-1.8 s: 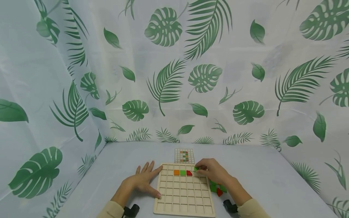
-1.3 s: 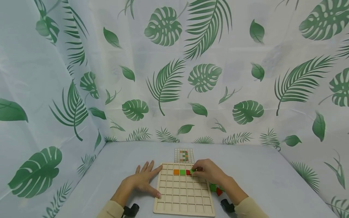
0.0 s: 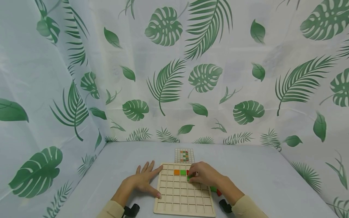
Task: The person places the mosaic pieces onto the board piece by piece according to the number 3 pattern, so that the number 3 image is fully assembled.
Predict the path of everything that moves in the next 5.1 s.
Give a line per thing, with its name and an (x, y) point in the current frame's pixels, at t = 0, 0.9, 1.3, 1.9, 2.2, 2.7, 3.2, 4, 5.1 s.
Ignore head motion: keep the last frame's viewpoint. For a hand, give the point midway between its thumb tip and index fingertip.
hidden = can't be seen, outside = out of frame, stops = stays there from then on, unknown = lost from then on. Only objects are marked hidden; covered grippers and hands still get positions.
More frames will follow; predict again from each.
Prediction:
right hand: (194, 180) (193, 180) (193, 180) (198, 169) (202, 169) (208, 169) (211, 169) (214, 174) (214, 174)

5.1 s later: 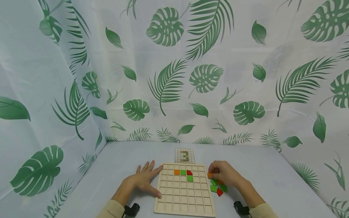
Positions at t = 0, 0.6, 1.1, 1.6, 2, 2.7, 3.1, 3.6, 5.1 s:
orange square tile: (210, 176) (206, 172) (202, 171) (197, 173) (195, 175) (191, 180) (190, 180) (190, 181) (190, 185)
right hand: (215, 174) (210, 170) (207, 170) (202, 172) (198, 174) (195, 180) (195, 180) (195, 181) (195, 186)

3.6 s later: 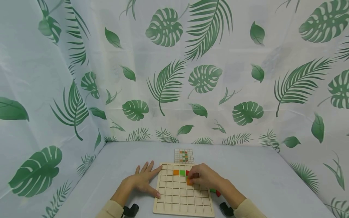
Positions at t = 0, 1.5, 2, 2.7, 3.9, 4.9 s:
right hand: (194, 181) (194, 186) (194, 179) (200, 176) (212, 176) (216, 181)

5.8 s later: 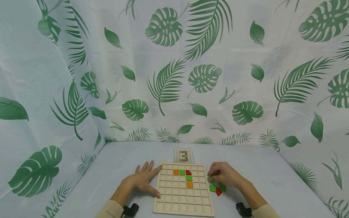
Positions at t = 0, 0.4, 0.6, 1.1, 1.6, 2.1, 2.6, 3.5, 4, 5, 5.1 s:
green square tile: (210, 179) (203, 171) (199, 173) (191, 171) (187, 173) (183, 178) (181, 181) (182, 185) stops
right hand: (213, 177) (207, 170) (203, 171) (196, 172) (193, 175) (188, 177) (186, 181) (187, 182) (188, 183) (187, 182) (187, 180)

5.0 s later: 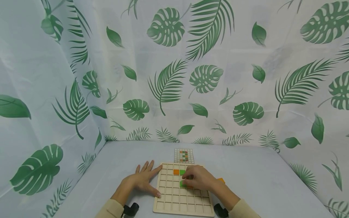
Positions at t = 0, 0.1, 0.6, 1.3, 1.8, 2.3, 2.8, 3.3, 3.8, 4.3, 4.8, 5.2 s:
green square tile: (212, 189) (212, 189) (212, 189) (212, 189) (212, 189) (212, 188) (211, 184) (209, 179) (205, 172) (198, 176) (195, 179) (192, 184)
right hand: (187, 182) (188, 180) (194, 176) (208, 173) (211, 178) (215, 185) (214, 183) (214, 178) (209, 170) (203, 174) (200, 177) (198, 181)

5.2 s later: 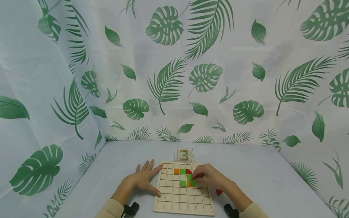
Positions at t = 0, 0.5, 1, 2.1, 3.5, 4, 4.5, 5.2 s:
green square tile: (193, 183) (191, 187) (191, 189) stops
right hand: (198, 180) (196, 184) (195, 187) (196, 190) (204, 184) (214, 183) (219, 186) (221, 188)

